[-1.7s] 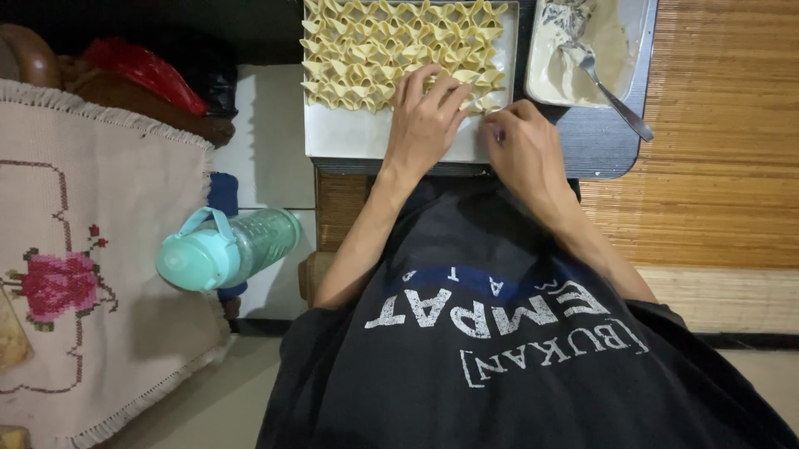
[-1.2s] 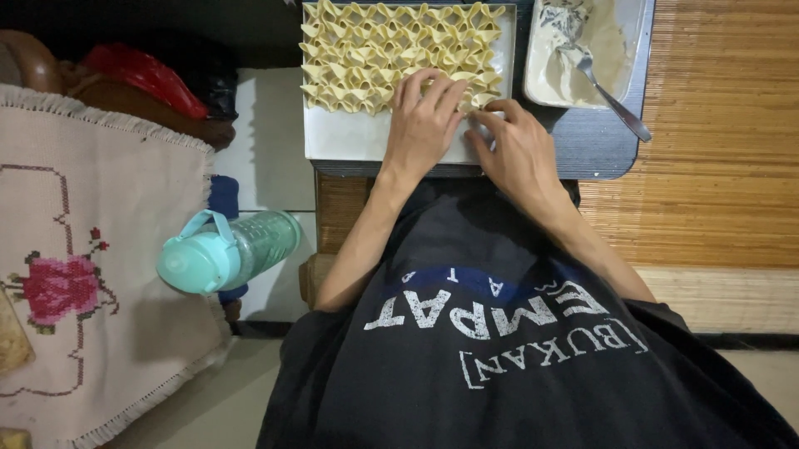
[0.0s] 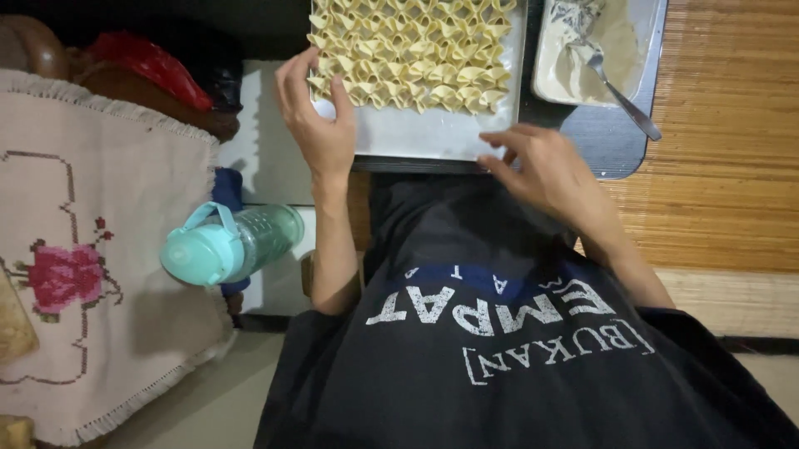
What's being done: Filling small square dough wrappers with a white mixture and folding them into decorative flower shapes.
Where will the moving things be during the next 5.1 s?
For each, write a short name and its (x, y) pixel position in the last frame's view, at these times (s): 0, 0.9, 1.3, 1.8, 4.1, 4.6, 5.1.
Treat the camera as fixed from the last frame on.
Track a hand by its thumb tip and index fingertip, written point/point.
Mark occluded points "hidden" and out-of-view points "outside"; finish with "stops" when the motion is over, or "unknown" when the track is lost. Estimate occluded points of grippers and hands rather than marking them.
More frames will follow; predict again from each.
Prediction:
left hand: (331, 75)/(317, 53) (452, 29)/(456, 9) (483, 14)/outside outside outside unknown
right hand: (480, 161)/(481, 137) outside outside outside unknown

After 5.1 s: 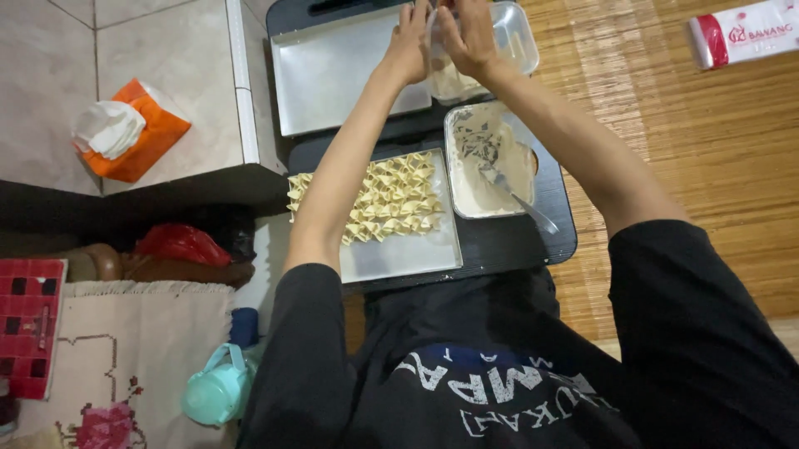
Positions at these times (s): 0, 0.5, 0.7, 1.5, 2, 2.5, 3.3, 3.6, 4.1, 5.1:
square yellow dough wrapper: hidden hidden hidden hidden (420, 13) (333, 81) (363, 211) (375, 226) (380, 235) (386, 250)
left hand: (443, 58)/(443, 8) (444, 62)/(444, 17) (442, 62)/(445, 20) (444, 59)/(448, 20) (410, 16)/(412, 13) (317, 81)/(325, 78) (351, 217)/(354, 199) (367, 232)/(370, 213) (373, 238)/(373, 219) (379, 259)/(383, 239)

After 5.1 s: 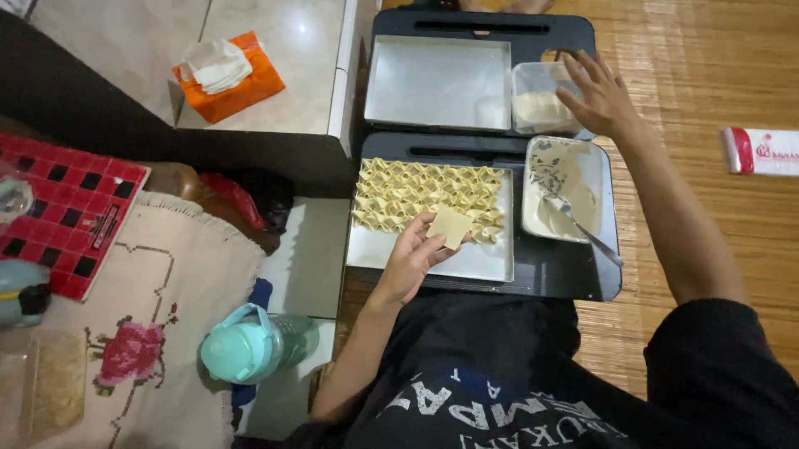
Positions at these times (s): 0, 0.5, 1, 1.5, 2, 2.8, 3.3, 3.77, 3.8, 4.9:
square yellow dough wrapper: (449, 227) (444, 229) (473, 226) (500, 229) (517, 219) (518, 219) (518, 219) (518, 219) (517, 219) (505, 176)
metal fork: (583, 229) (583, 229) (583, 229) (590, 220) (598, 180) (596, 174) (597, 175) (611, 175) (612, 174) (578, 184)
left hand: (444, 232)/(446, 218) (439, 238)/(440, 219) (468, 240)/(467, 217) (499, 240)/(498, 217) (517, 229)/(515, 209) (518, 229)/(516, 209) (518, 229)/(515, 209) (519, 229)/(516, 208) (519, 229)/(516, 209) (486, 192)/(487, 163)
right hand: (558, 88)/(566, 54) (626, 175)/(623, 153) (609, 267)/(618, 222) (602, 245)/(595, 226) (619, 164)/(605, 174) (633, 150)/(616, 164) (633, 150)/(619, 161) (649, 165)/(636, 168) (649, 165)/(639, 169) (620, 192)/(614, 188)

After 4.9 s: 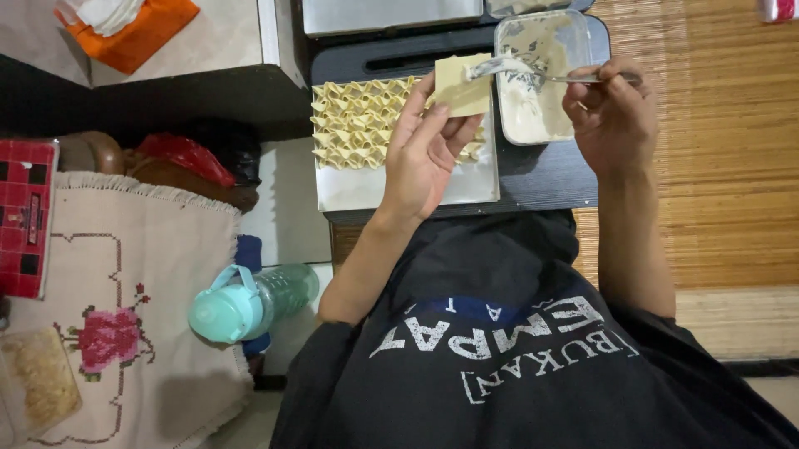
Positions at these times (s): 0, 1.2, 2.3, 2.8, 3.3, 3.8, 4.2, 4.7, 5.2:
square yellow dough wrapper: (463, 85) (475, 99) (451, 83) (434, 78) (423, 97) (434, 109) (463, 141) (473, 154) (464, 162)
metal fork: (556, 79) (559, 83) (544, 81) (578, 62) (591, 83) (573, 119) (575, 127) stops
left hand: (442, 109)/(441, 71) (454, 117)/(469, 88) (439, 109)/(445, 89) (422, 104)/(424, 66) (434, 125)/(399, 63) (441, 138)/(415, 91) (460, 159)/(453, 126) (471, 164)/(473, 136) (469, 166)/(473, 141)
right hand: (609, 80)/(601, 75) (613, 69)/(606, 67) (598, 71)/(597, 65) (633, 57)/(634, 52) (629, 79)/(617, 76) (590, 145)/(587, 107) (504, 173)/(502, 127) (485, 166)/(483, 140) (475, 164)/(474, 152)

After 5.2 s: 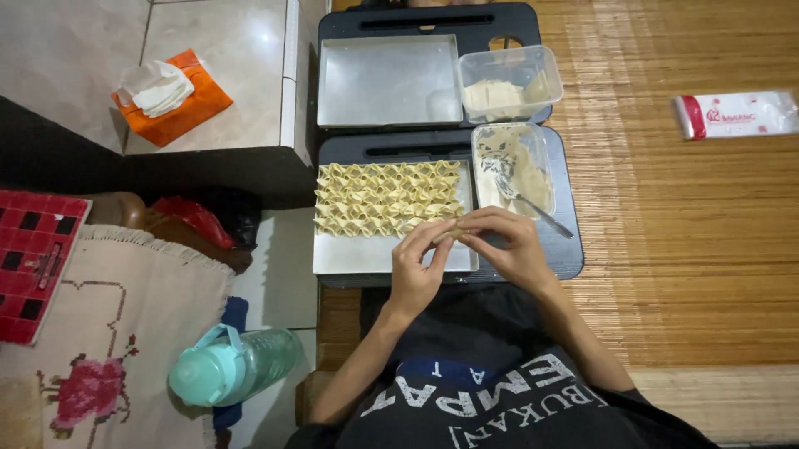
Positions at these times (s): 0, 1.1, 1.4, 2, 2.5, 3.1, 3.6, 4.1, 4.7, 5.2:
left hand: (453, 237)/(456, 217) (453, 236)/(455, 218) (455, 237)/(450, 220) (451, 238)/(448, 225) (451, 239)/(447, 225) (451, 238)/(447, 225) (447, 238)/(440, 223) (442, 238)/(439, 227) (458, 241)/(448, 225) (452, 238)/(452, 225)

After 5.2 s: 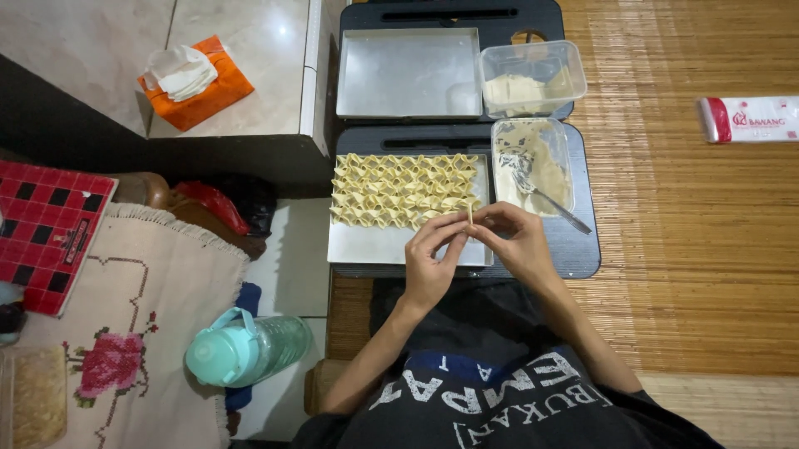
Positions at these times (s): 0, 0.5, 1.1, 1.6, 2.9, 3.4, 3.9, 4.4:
square yellow dough wrapper: (471, 217) (473, 222) (472, 217) (471, 195) (465, 226) stops
left hand: (470, 233)/(470, 219) (462, 229)/(467, 222) (453, 224)/(457, 219) (454, 194)/(455, 185) (478, 248)/(451, 200) (475, 241)/(454, 211) (468, 233)/(459, 216) (464, 232)/(461, 219)
right hand: (462, 230)/(468, 213) (473, 224)/(475, 214) (480, 214)/(483, 213) (488, 191)/(488, 192) (476, 225)/(473, 211) (474, 229)/(469, 214) stops

